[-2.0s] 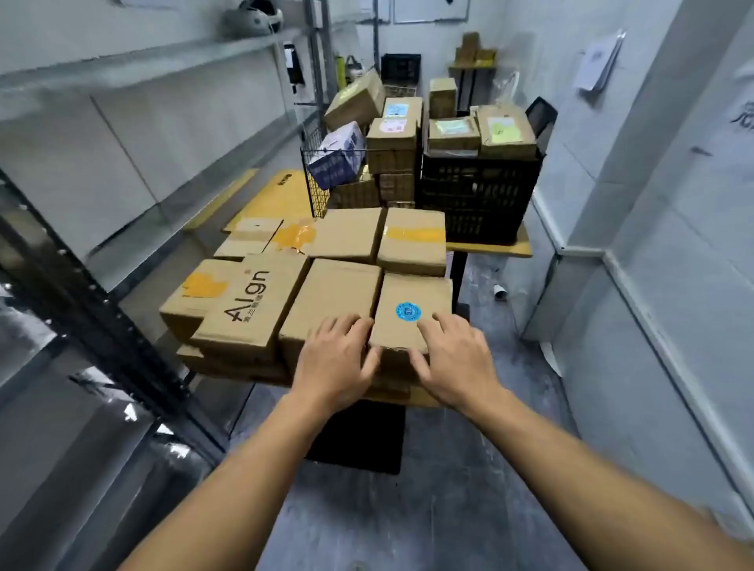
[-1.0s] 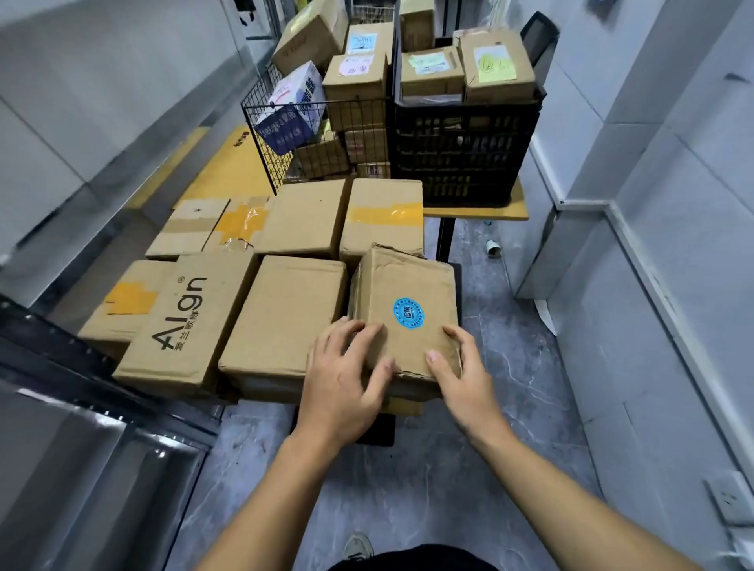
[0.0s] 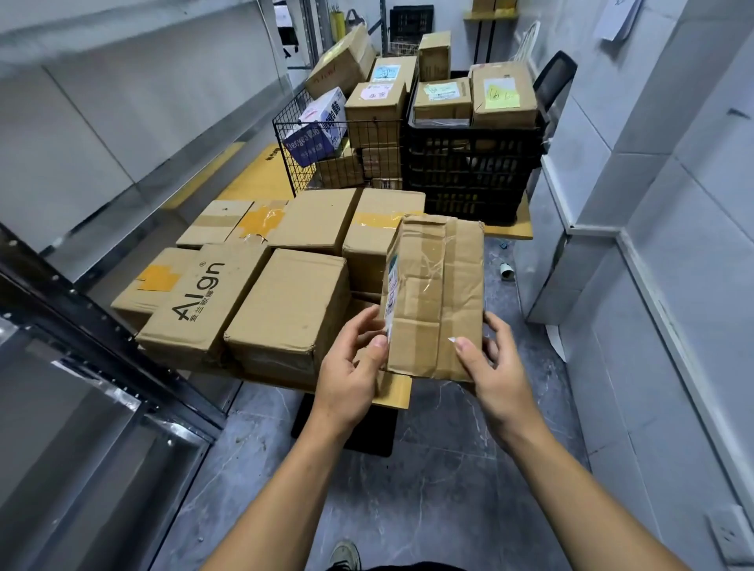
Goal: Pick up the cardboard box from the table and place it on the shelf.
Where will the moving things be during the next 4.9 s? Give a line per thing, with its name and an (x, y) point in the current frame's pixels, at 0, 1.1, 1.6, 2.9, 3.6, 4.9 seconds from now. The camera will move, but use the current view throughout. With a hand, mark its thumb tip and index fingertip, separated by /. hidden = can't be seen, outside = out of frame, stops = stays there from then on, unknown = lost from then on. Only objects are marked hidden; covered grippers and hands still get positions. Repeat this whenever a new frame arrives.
cardboard box with round blue sticker: (434, 297) (326, 308) (208, 347) hidden hidden hidden
left hand: (386, 339)/(380, 308) (313, 370)/(268, 319) (219, 421)/(152, 383) unknown
right hand: (450, 336)/(470, 311) (385, 350)/(392, 292) (266, 387)/(279, 318) unknown

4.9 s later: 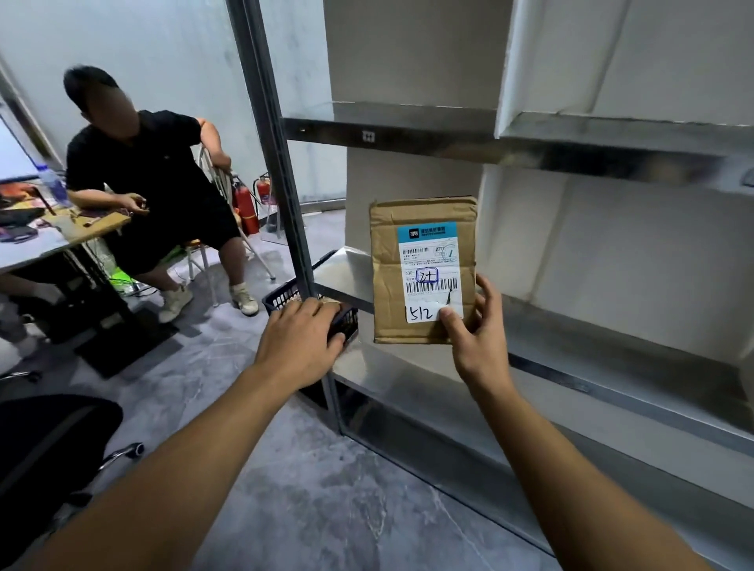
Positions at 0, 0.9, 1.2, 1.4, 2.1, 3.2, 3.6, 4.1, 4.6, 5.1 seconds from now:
cardboard box with round blue sticker: (424, 271) (335, 209) (347, 211) (352, 217) (356, 219) (350, 222) hidden hidden hidden hidden
left hand: (342, 329)/(336, 301) (311, 256)/(318, 244) (313, 258)/(319, 254) (316, 256)/(323, 250) (313, 257)/(322, 249) (442, 329)/(459, 315) (723, 524)/outside outside unknown
right hand: (444, 307)/(474, 271) (363, 250)/(385, 233) (369, 251)/(393, 242) (368, 263)/(396, 246) (368, 262)/(396, 248) (478, 372)/(508, 371) outside unknown

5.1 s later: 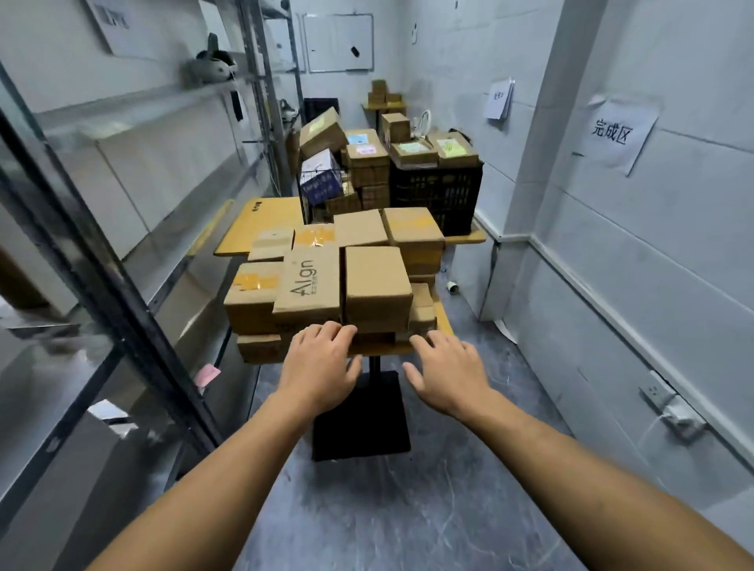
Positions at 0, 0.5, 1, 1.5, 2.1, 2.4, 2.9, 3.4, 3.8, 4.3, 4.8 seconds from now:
plain cardboard box with white label: (377, 286) (377, 286) (380, 276) (398, 262) (409, 239) (409, 234) (410, 227) (393, 230) (371, 246) (316, 273) (170, 442)
left hand: (363, 349)/(357, 321) (369, 286)/(362, 272) (376, 283)/(364, 281) (385, 255)/(380, 245) (420, 247)/(394, 233) (429, 243)/(400, 223) (419, 240)/(382, 230) (408, 248)/(374, 228) (392, 268)/(355, 246) (345, 312)/(296, 288) outside
right hand: (405, 362)/(414, 343) (403, 293)/(407, 280) (392, 275)/(400, 267) (424, 264)/(427, 251) (452, 243)/(445, 229) (447, 236)/(441, 223) (459, 227)/(455, 215) (446, 229)/(442, 210) (421, 261)/(420, 222) (366, 293)/(371, 244) (274, 468)/(258, 381)

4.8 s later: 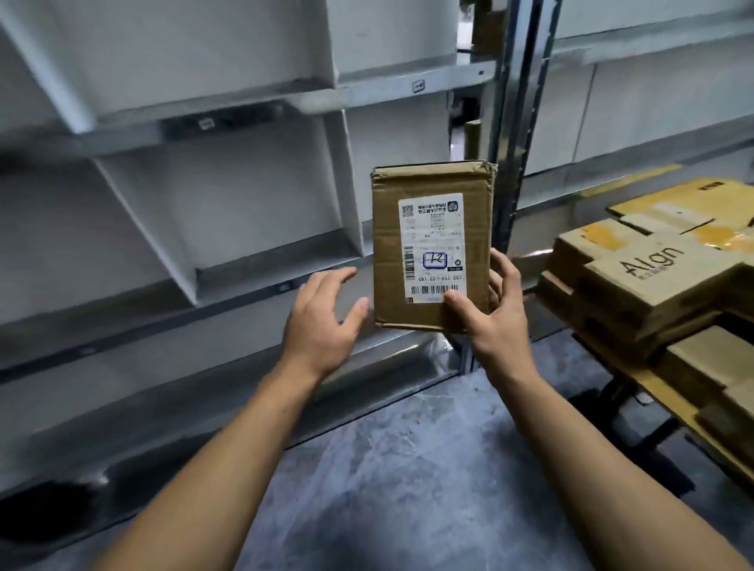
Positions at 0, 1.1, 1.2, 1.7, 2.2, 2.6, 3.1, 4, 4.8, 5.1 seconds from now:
plain cardboard box with white label: (432, 247) (16, 330) outside outside outside outside outside outside stops
left hand: (363, 297)/(353, 269) outside outside outside outside outside outside outside outside outside
right hand: (448, 292)/(486, 248) (8, 349)/(35, 300) outside outside outside outside outside outside outside outside

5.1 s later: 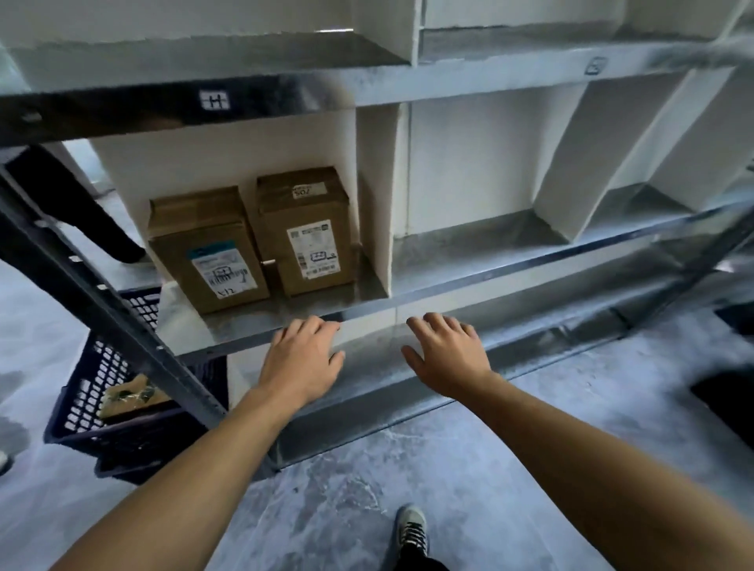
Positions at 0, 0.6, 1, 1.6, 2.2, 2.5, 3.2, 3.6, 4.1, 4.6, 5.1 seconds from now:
left hand: (344, 345)/(338, 316) (600, 342)/(597, 315) outside outside outside outside outside outside outside outside outside
right hand: (404, 349)/(412, 324) (660, 356)/(667, 344) outside outside outside outside outside outside outside outside outside

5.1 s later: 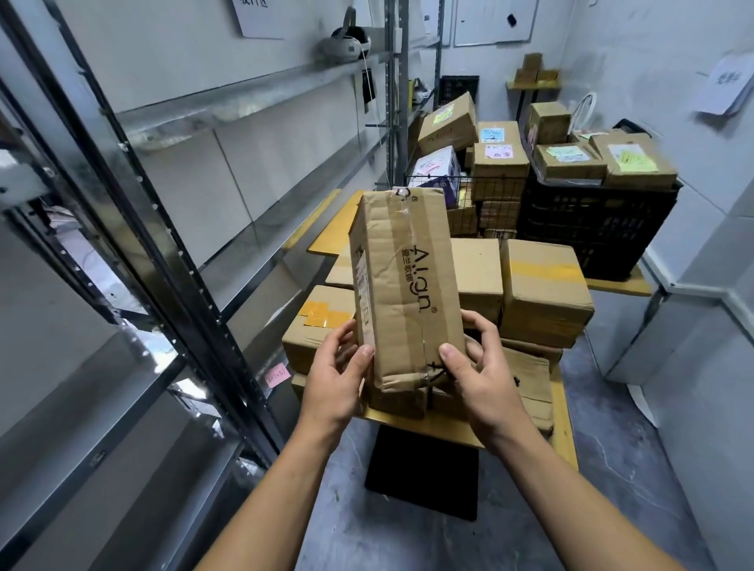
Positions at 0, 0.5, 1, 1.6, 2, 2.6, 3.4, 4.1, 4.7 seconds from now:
cardboard box printed Algn: (406, 290) (388, 293) (367, 312) (314, 350) (241, 401) outside hidden hidden hidden
left hand: (372, 347)/(359, 320) (365, 360)/(339, 318) (361, 385)/(328, 339) (322, 447)/(280, 403) (208, 554)/(177, 517) outside unknown
right hand: (440, 347)/(453, 314) (453, 345)/(448, 305) (409, 366)/(422, 314) (352, 403)/(370, 341) (286, 454)/(303, 379) outside unknown

